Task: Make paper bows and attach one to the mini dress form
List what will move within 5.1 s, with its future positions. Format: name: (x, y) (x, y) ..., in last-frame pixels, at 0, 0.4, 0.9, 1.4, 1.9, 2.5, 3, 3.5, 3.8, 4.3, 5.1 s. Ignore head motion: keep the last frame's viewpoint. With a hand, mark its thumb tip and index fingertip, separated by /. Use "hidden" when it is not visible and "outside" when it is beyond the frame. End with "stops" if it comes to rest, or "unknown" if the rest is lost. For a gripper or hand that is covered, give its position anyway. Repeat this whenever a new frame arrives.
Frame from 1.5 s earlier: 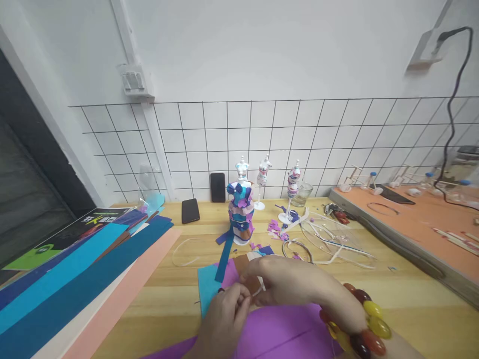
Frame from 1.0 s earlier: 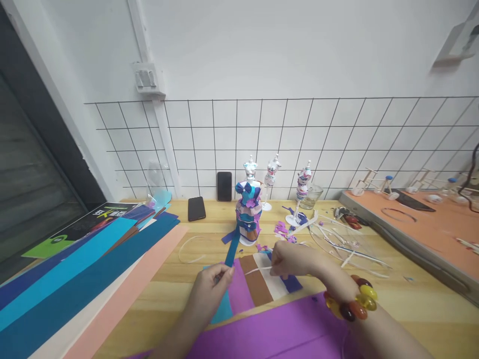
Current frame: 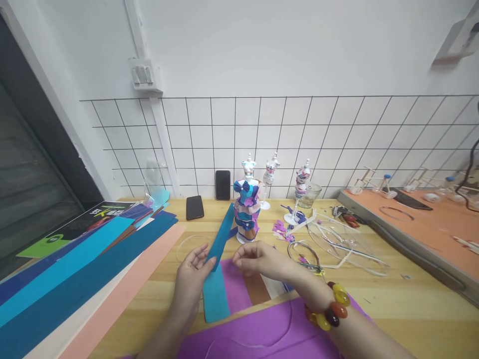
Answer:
dark teal paper strip: (221, 237) (224, 253) (221, 261) (221, 271) (210, 262) (213, 262) (214, 262) (211, 260) (211, 259) (211, 257) (209, 266)
left hand: (216, 256)/(208, 245) (236, 276)/(222, 255) (235, 273)/(232, 258) (234, 276)/(231, 261) (222, 265)/(220, 256) (225, 265)/(223, 260) (226, 268)/(223, 259) (224, 266)/(220, 257) (223, 266)/(219, 256) (227, 264)/(223, 260) (212, 253)/(212, 257)
right hand: (235, 263)/(234, 266) (231, 251)/(227, 249) (230, 265)/(227, 260) (232, 264)/(227, 260) (234, 285)/(228, 282) (234, 293)/(229, 286) (236, 297)/(228, 288) (234, 293)/(228, 287) (234, 295)/(227, 289) (234, 292)/(229, 283) (233, 295)/(229, 289)

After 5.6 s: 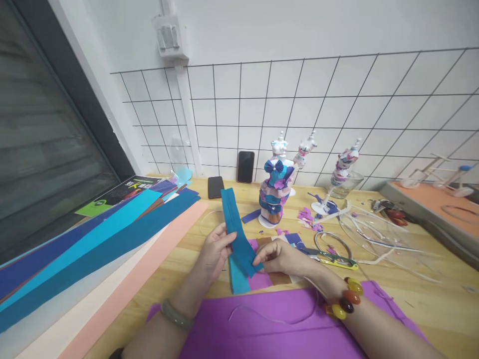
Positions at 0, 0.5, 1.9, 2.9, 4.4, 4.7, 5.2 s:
left hand: (238, 233)/(239, 224) (234, 230)/(235, 227) (247, 238)/(244, 238) (247, 240)/(245, 238) (252, 243)/(249, 249) (252, 242)/(250, 249) (251, 239)/(249, 245)
right hand: (259, 274)/(252, 267) (258, 271)/(252, 264) (269, 246)/(260, 239) (252, 269)/(243, 257) (254, 267)/(251, 266) (253, 265)/(251, 265) (252, 263)/(252, 262)

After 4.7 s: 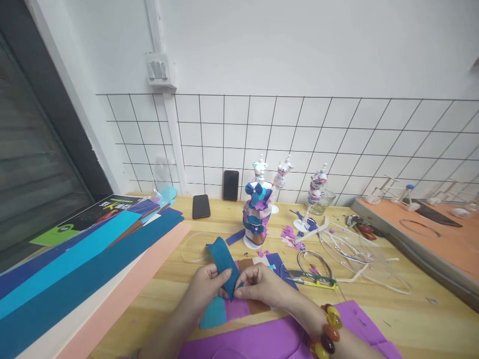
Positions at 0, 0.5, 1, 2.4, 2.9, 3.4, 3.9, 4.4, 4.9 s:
left hand: (235, 269)/(234, 277) (234, 266)/(233, 272) (233, 265)/(233, 272) (240, 283)/(238, 282) (239, 285)/(238, 283) (238, 275)/(237, 280) (240, 284)/(237, 284) (238, 275)/(236, 279) (242, 287)/(240, 289)
right hand: (235, 296)/(234, 295) (235, 293)/(235, 291) (235, 293)/(235, 292) (238, 282)/(239, 285) (238, 285)/(239, 284) (238, 284)/(239, 282) (238, 283)/(239, 283) (238, 278)/(238, 280) (238, 278)/(238, 280)

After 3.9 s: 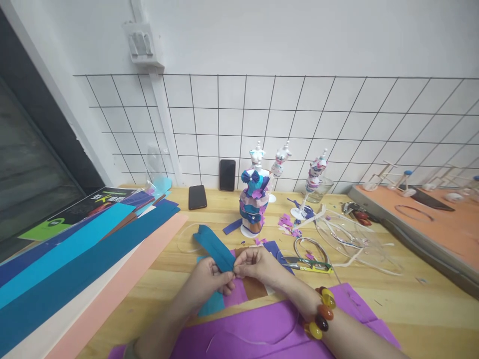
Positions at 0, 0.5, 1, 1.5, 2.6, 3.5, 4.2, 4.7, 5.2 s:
dark teal paper strip: (215, 246) (216, 246) (213, 250) (213, 252) (213, 250) (215, 244) (217, 240) (216, 239) (220, 237)
left hand: (237, 272)/(234, 272) (234, 264)/(233, 267) (239, 275)/(236, 277) (238, 277)/(236, 276) (239, 275)/(237, 276) (236, 274)/(233, 267) (239, 274)/(236, 263) (234, 268)/(233, 262) (236, 269)/(234, 257)
right hand: (234, 271)/(236, 271) (235, 267)/(235, 268) (234, 267)/(235, 269) (234, 268)/(235, 269) (234, 267)/(235, 269) (236, 264)/(237, 266) (234, 263)/(236, 265) (236, 259)/(235, 265) (235, 262)/(235, 260)

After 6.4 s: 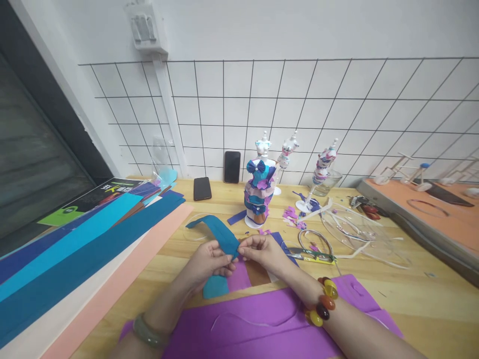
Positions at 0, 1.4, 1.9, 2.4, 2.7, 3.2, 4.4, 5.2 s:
left hand: (235, 257)/(236, 250) (239, 259)/(238, 250) (240, 261)/(238, 257) (240, 263)/(239, 254) (234, 246)/(237, 254) (236, 254)/(236, 255) (239, 268)/(239, 267) (237, 270)/(239, 261)
right hand: (239, 250)/(239, 253) (237, 252)/(241, 253) (237, 254)/(241, 250) (239, 252)/(241, 242) (239, 251)/(241, 242) (237, 262)/(234, 252) (236, 264)/(237, 266) (236, 266)/(238, 262)

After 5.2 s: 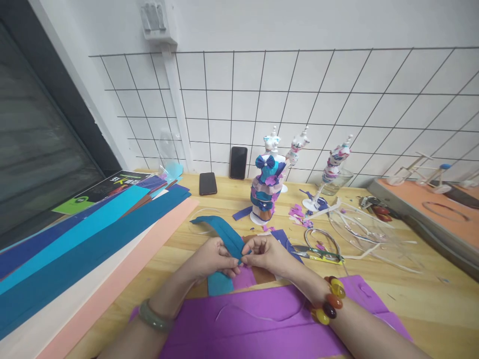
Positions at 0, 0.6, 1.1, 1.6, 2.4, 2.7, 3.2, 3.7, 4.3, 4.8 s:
left hand: (243, 264)/(244, 256) (243, 256)/(243, 249) (241, 257)/(241, 249) (240, 256)/(241, 248) (240, 258)/(241, 249) (243, 261)/(245, 247) (245, 256)/(244, 250) (245, 256)/(243, 248) (242, 254)/(239, 243) (240, 253)/(234, 230)
right hand: (241, 260)/(243, 257) (241, 258)/(243, 251) (244, 249)/(243, 247) (244, 250)/(245, 249) (245, 248)/(245, 244) (244, 249)/(244, 245) (243, 250)/(244, 246) (242, 254)/(240, 246) stops

